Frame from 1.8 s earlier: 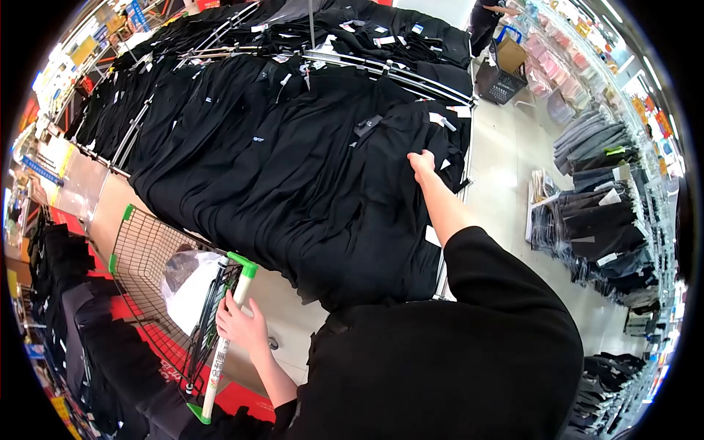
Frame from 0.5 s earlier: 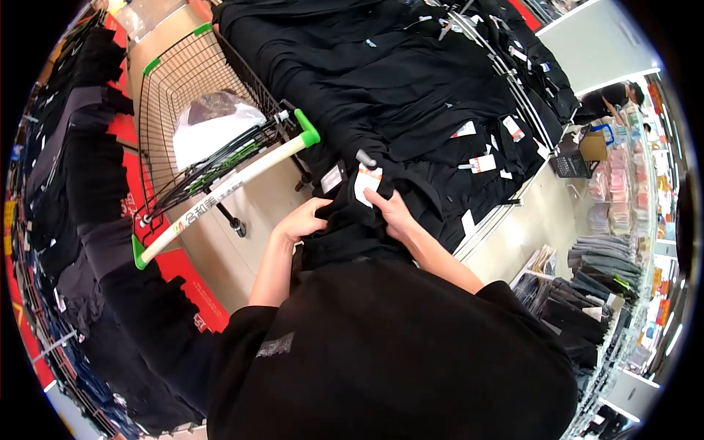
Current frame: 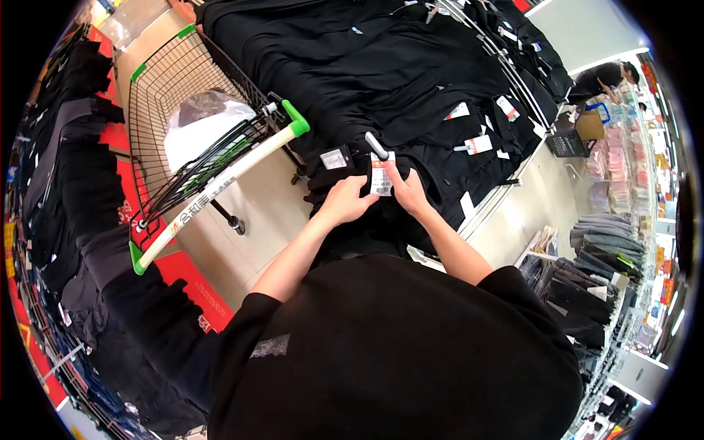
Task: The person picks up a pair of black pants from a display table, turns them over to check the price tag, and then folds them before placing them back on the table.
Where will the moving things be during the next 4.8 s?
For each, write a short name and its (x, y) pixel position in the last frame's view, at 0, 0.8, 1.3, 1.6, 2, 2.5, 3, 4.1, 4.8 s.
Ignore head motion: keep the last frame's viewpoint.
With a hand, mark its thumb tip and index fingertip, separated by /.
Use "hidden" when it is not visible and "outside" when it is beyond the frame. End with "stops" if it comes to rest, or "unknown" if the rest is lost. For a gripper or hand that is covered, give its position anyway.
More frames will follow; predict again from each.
black pants with black brand tag and price tag: (368, 214) (395, 216) stops
left hand: (376, 196)/(370, 186) (398, 197)/(401, 184) (396, 195)/(399, 182) (397, 194)/(400, 183) (397, 194)/(397, 182) (396, 193)/(395, 182) stops
right hand: (387, 165)/(380, 172) (416, 171)/(410, 167) (415, 164)/(402, 168) (417, 164)/(407, 168) (416, 163)/(406, 171) (416, 161)/(406, 170) (416, 162)/(407, 171) (415, 162)/(411, 169) (417, 165)/(414, 167)

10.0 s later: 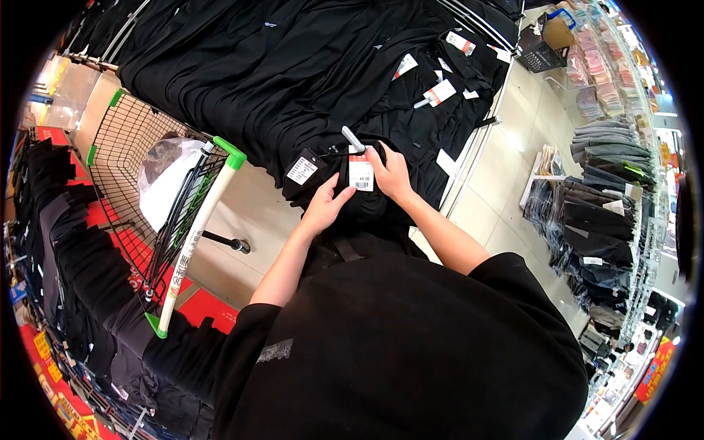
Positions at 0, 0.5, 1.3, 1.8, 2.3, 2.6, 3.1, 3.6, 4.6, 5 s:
black pants with black brand tag and price tag: (359, 203) (359, 204) (359, 205) (361, 207) (361, 207) (362, 206) (364, 207) (371, 214) (337, 213) (332, 222)
left hand: (355, 188)/(355, 172) (355, 188)/(354, 172) (354, 189)/(352, 172) (354, 190)/(349, 173) (355, 190)/(348, 172) (359, 189)/(357, 172) (360, 188)/(358, 172) (368, 197)/(358, 180) (319, 252)/(305, 224) (309, 254)/(312, 236)
right hand: (369, 149)/(370, 150) (369, 149)/(370, 151) (368, 151)/(372, 153) (371, 153)/(374, 156) (375, 154)/(372, 156) (371, 159)/(371, 155) (378, 158)/(376, 161) (365, 168)/(374, 163) stops

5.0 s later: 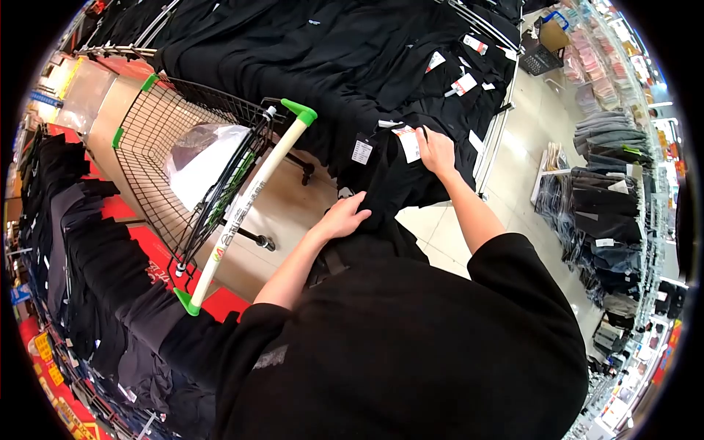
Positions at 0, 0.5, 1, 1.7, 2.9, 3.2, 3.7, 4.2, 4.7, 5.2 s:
black pants with black brand tag and price tag: (391, 181) (397, 175) (424, 119) (408, 122) (454, 103) (466, 86) (475, 90) (459, 95) stops
black pants with small logo and price tag: (376, 79) (376, 79) (376, 79) (376, 79) (376, 79) (376, 79) (376, 79) (376, 79) (376, 79) (400, 84)
left hand: (369, 213)/(370, 197) (387, 221)/(373, 185) (401, 117)/(394, 104) (389, 101)/(386, 99) (416, 65)/(419, 69) (463, 64)/(464, 59) (464, 58)/(468, 70) (404, 108)/(397, 97) (399, 112)/(396, 99) (412, 78)/(409, 62)
right hand: (417, 131)/(421, 134) (433, 123)/(429, 131) (475, 90)/(457, 92) (421, 110)/(419, 103) (502, 112)/(503, 111) (487, 90)/(489, 92) (489, 72)/(503, 64) (428, 99)/(439, 82) (422, 108)/(431, 89) (411, 113)/(413, 109)

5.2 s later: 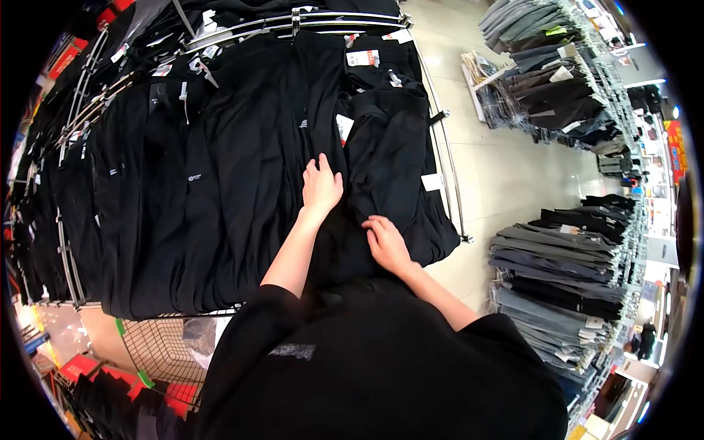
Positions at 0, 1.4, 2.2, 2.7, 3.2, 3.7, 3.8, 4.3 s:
black pants with small logo and price tag: (319, 159) (376, 255) (371, 262) (357, 253) (351, 235) (352, 233) stops
left hand: (338, 175)/(320, 155) (345, 214)/(315, 191) (325, 240)/(324, 244) (316, 220)/(324, 209) (357, 243)/(351, 236) (375, 243)/(373, 230) (380, 241)/(375, 226) (384, 245)/(384, 229)
right hand: (369, 231)/(367, 223) (368, 253)/(351, 232) (392, 230)/(376, 219) (366, 237)/(363, 222) (368, 228)/(360, 220) (378, 217)/(368, 215) stops

